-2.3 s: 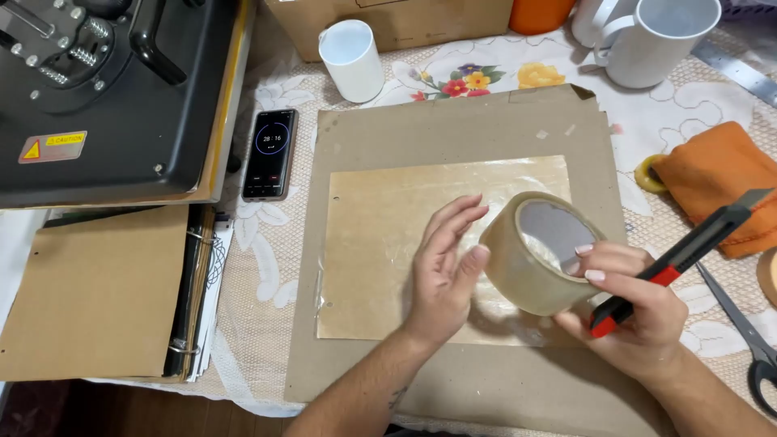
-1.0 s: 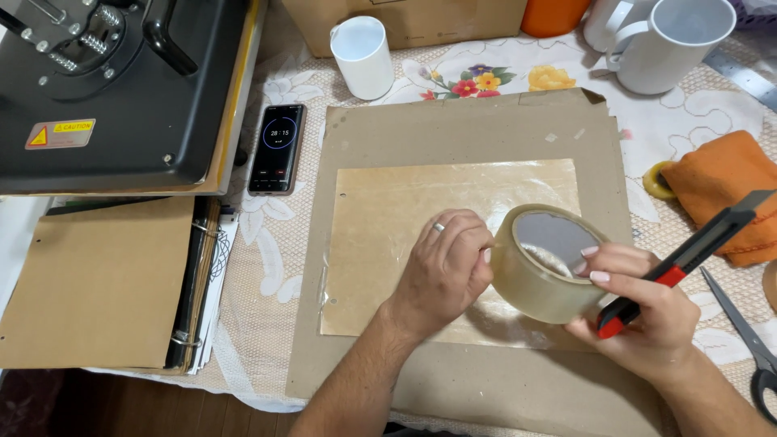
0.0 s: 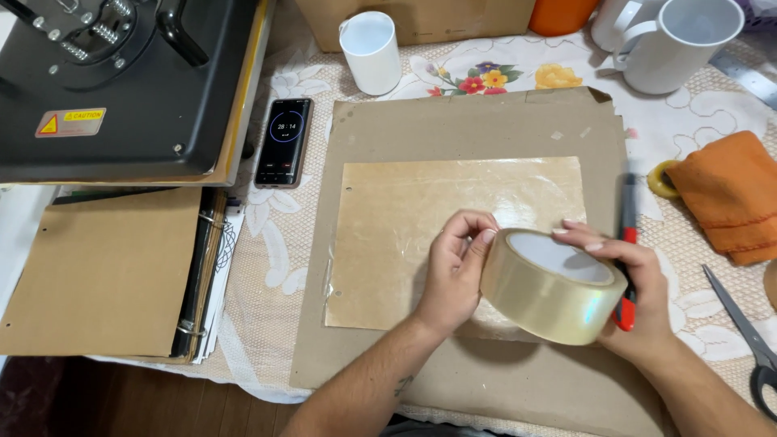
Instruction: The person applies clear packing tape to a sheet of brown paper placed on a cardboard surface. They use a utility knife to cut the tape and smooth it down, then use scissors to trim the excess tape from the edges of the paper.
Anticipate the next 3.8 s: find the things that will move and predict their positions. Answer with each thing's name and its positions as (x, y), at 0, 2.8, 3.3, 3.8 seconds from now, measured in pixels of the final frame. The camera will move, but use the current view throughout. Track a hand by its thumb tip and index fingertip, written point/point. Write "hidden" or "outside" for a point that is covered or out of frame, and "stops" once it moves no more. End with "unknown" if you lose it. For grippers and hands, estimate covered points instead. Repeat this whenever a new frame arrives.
roll of clear packing tape: (554, 285) hidden hidden (677, 223)
black and red utility knife: (628, 249) hidden hidden (764, 237)
left hand: (490, 230)/(496, 233) (322, 197)/(316, 194) (346, 209)/(338, 206) (342, 211)/(336, 211)

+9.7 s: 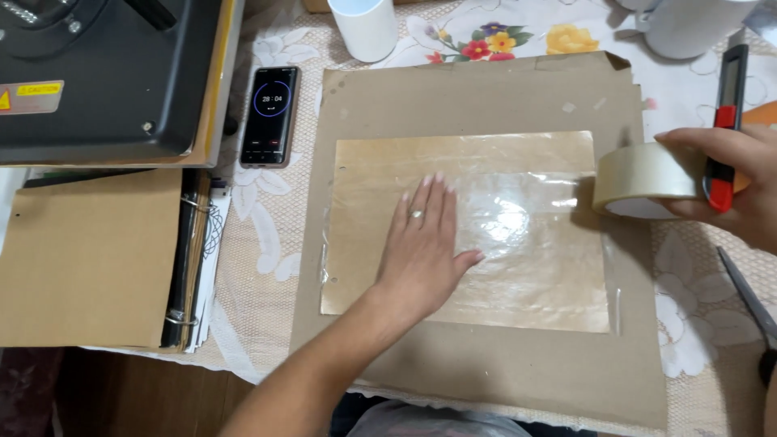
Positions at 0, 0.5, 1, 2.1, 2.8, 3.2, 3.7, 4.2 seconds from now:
roll of clear packing tape: (647, 181) (649, 184) (659, 184) (664, 183) (698, 176) stops
black and red utility knife: (727, 124) (723, 125) (746, 144) (735, 132) outside (672, 254) (631, 240) outside
left hand: (482, 250)/(450, 189) (527, 238)/(499, 170) (596, 243)/(571, 163) (581, 243)/(596, 192) (581, 243)/(601, 209) (580, 245)/(599, 208) stops
right hand: (666, 205)/(668, 138) (666, 204)/(665, 142) (664, 213)/(708, 152) (712, 187)/(704, 148) (683, 325)/(762, 231) (662, 235)/(658, 224) (627, 225)/(620, 216) (707, 219)/outside

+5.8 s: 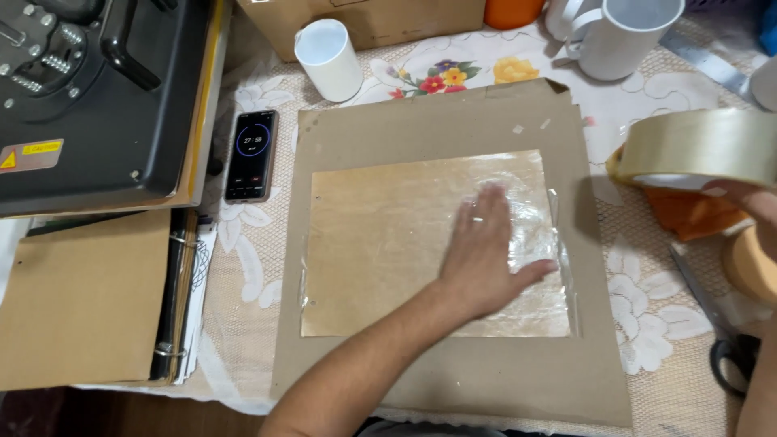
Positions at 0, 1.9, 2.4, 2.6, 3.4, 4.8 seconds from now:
roll of clear packing tape: (704, 151) (553, 295) (458, 275) (455, 272) (424, 275) (595, 217)
black and red utility knife: hidden (605, 226) (571, 237) (569, 247) (477, 183) (679, 237)
left hand: (552, 260)/(503, 204) (485, 269)/(483, 269) (421, 237)/(420, 240) (412, 236)/(410, 231) (403, 232)/(407, 234) (300, 200)/(300, 201)
right hand: (711, 196)/(719, 173) (639, 301)/(609, 268) (498, 296)/(501, 274) (495, 295)/(502, 273) (467, 215)/(468, 199) (623, 215)/(637, 182)

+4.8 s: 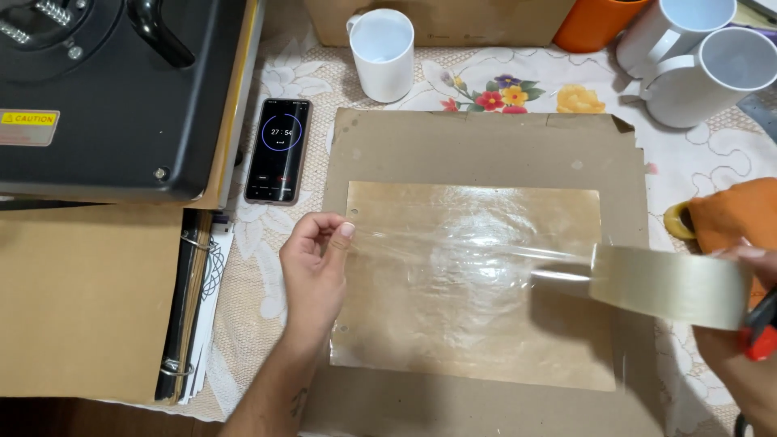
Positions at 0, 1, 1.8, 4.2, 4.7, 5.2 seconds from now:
roll of clear packing tape: (670, 286) (697, 220) (679, 220) hidden hidden (643, 217)
black and red utility knife: (762, 325) (757, 246) (724, 193) hidden hidden (663, 190)
left hand: (346, 223)/(345, 224) (333, 203)/(328, 190) (338, 209)/(336, 204) (344, 201)/(342, 200) (344, 205)/(333, 186) (431, 268)/(398, 194)
right hand: (696, 287)/(723, 259) (724, 242)/(723, 204) (695, 200)/(689, 219) unknown

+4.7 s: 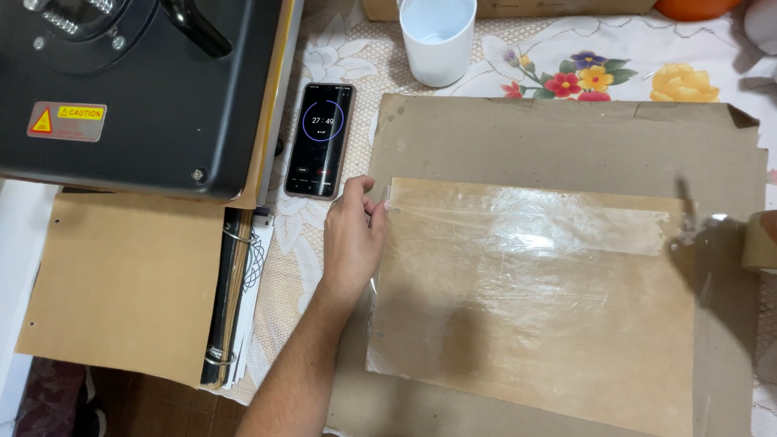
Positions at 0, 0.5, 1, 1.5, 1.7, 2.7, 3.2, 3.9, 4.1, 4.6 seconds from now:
roll of clear packing tape: hidden (754, 243) (739, 243) (766, 244) outside outside outside outside outside (716, 405)
black and red utility knife: hidden outside (763, 204) outside outside outside outside outside outside outside
left hand: (382, 207)/(371, 186) (476, 284)/(443, 199) (635, 325)/(598, 212) (715, 331)/(697, 230) (716, 338)/(687, 239) (700, 332)/(686, 237) (708, 321)/(687, 233) (723, 397)/(728, 342) (690, 397)/(691, 334) (627, 436)/(633, 416)

